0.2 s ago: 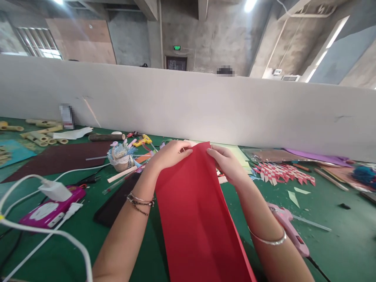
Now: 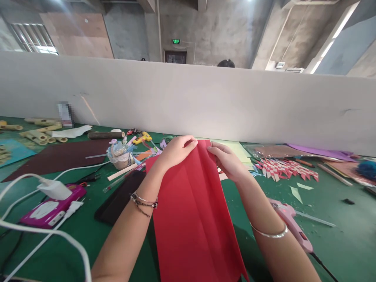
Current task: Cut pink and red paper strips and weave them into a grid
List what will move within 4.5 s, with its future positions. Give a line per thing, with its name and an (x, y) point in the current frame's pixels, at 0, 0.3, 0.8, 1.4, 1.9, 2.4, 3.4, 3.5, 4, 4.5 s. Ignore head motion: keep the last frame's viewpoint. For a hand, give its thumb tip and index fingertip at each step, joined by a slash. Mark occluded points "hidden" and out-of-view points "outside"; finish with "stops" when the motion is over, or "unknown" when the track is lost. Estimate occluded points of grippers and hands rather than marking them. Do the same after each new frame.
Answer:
large red paper sheet: (193, 215) (195, 218) (195, 220) (196, 223) (195, 217) (190, 214) (187, 203) (186, 202) (185, 187) (184, 178)
wide red paper strip: hidden hidden hidden hidden (221, 187) (216, 188) (217, 184) (214, 182) (210, 166) (212, 159)
left hand: (197, 141)/(197, 148) (206, 143)/(200, 155) (204, 142)/(195, 153) (195, 139)/(186, 150) (196, 138)/(184, 148) (188, 136)/(180, 146) (179, 130)/(172, 140) (178, 130)/(172, 140) (170, 126)/(164, 137) (163, 125)/(157, 136)
right hand: (207, 147)/(208, 153) (210, 143)/(215, 157) (206, 144)/(210, 156) (205, 145)/(202, 154) (209, 149)/(215, 161) (208, 147)/(214, 161) (204, 151)/(206, 164) (202, 155)/(207, 168) (208, 150)/(209, 164) (209, 153)/(213, 164)

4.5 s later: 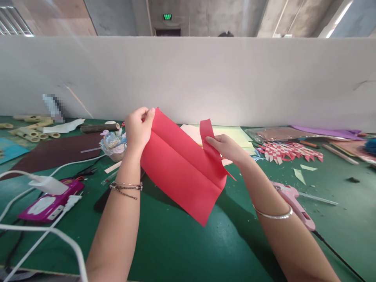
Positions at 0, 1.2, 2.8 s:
large red paper sheet: (181, 167) (177, 160) (168, 153)
left hand: (153, 111)/(147, 124) (137, 107)/(134, 122) (117, 108)/(117, 121)

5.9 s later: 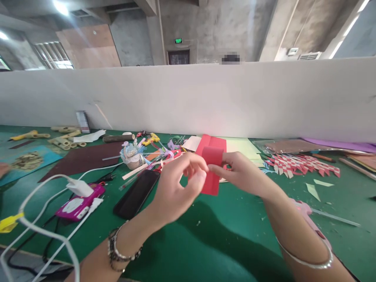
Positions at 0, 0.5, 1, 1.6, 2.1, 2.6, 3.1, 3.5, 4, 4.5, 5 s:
wide red paper strip: (211, 168) (204, 183) (197, 211) (204, 211) (213, 220) (216, 216) (213, 215) (215, 215) (216, 218) (214, 235) (217, 256)
left hand: (205, 174)/(206, 178) (199, 189)/(202, 187) (181, 213)/(188, 204) (177, 213)/(185, 209) (201, 235)/(203, 216) (209, 217)/(205, 220) (202, 222)/(211, 221) (174, 237)/(183, 208) (173, 239)/(179, 209) (172, 235)/(174, 223) (188, 232)/(193, 233)
right hand: (209, 165)/(214, 172) (219, 197)/(218, 186) (226, 223)/(219, 219) (248, 231)/(234, 226) (230, 233)/(224, 231) (229, 220)/(227, 224) (226, 256)/(217, 218) (255, 268)/(248, 225) (260, 273)/(254, 232) (268, 263)/(259, 240) (280, 246)/(267, 241)

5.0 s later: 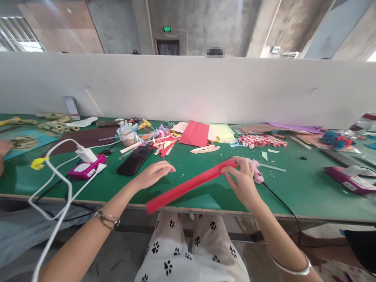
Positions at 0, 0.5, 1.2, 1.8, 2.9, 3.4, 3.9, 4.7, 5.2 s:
wide red paper strip: (191, 185) (192, 196) (201, 188) (191, 187) (189, 185) (186, 186) (197, 183) (202, 181) (195, 179)
left hand: (171, 169)/(176, 174) (198, 146)/(203, 151) (198, 154)/(199, 162) (197, 152)/(197, 163) (194, 148)/(193, 159) (197, 151)/(196, 162) (199, 151)/(198, 161) (196, 149)/(195, 159) (197, 151)/(194, 159)
right hand: (227, 173)/(221, 173) (200, 160)/(196, 163) (198, 151)/(201, 158) (196, 152)/(199, 161) (195, 152)/(198, 162) (197, 153)/(200, 162) (201, 149)/(202, 158) (199, 150)/(202, 159) (197, 151)/(199, 159)

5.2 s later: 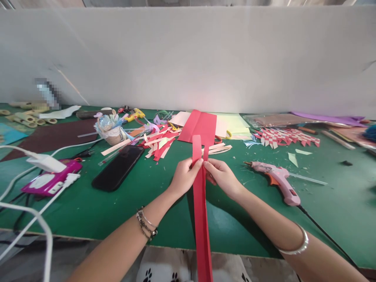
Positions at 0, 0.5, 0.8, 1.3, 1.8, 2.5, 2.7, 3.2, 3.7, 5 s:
wide red paper strip: (200, 205) (200, 204) (201, 197) (200, 196) (199, 191) (202, 187) (200, 187) (201, 179) (200, 177) (198, 164)
narrow red paper strip: (206, 152) (207, 157) (214, 154) (211, 155) (210, 153) (208, 155) (208, 156) (211, 154) (208, 153) (211, 152)
left hand: (203, 159)/(199, 170) (206, 160)/(204, 172) (200, 155)/(195, 169) (204, 160)/(203, 171) (205, 161)/(203, 172) (207, 162)/(206, 174) (205, 161)/(203, 174) (205, 160)/(199, 173) (201, 157)/(196, 171) (205, 161)/(200, 177)
right hand: (202, 161)/(206, 172) (204, 159)/(208, 171) (204, 159)/(208, 172) (203, 160)/(208, 172) (209, 155)/(210, 169) (209, 155)/(211, 169) (204, 158)/(209, 173) (208, 157)/(211, 171) (203, 161)/(207, 174) (204, 161)/(209, 174)

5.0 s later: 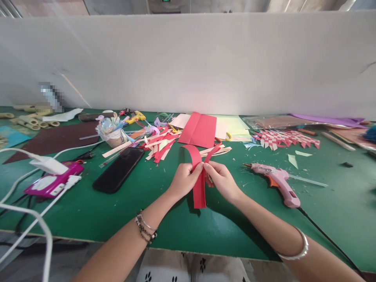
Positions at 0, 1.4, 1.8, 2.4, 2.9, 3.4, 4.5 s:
wide red paper strip: (197, 166) (196, 156) (195, 152) (191, 147) (184, 145) (180, 144) (194, 155)
narrow red paper strip: (211, 154) (211, 149) (214, 148) (213, 148) (212, 152) (208, 133) (207, 136)
left hand: (205, 163)/(199, 179) (203, 162)/(196, 178) (203, 160)/(195, 175) (201, 160)/(195, 176) (196, 156)/(191, 174) (191, 154)/(187, 154) (200, 164)/(200, 167)
right hand: (204, 163)/(209, 176) (202, 163)/(206, 175) (207, 159)/(209, 172) (204, 163)/(206, 175) (201, 167)/(205, 177) (205, 138)/(209, 146) (217, 153)/(204, 139)

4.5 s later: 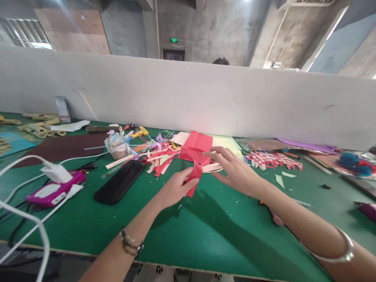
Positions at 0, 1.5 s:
wide red paper strip: (195, 170) (231, 222)
left hand: (200, 178)/(200, 181) (193, 231)/(189, 234)
right hand: (215, 169)/(204, 157) (204, 239)/(200, 237)

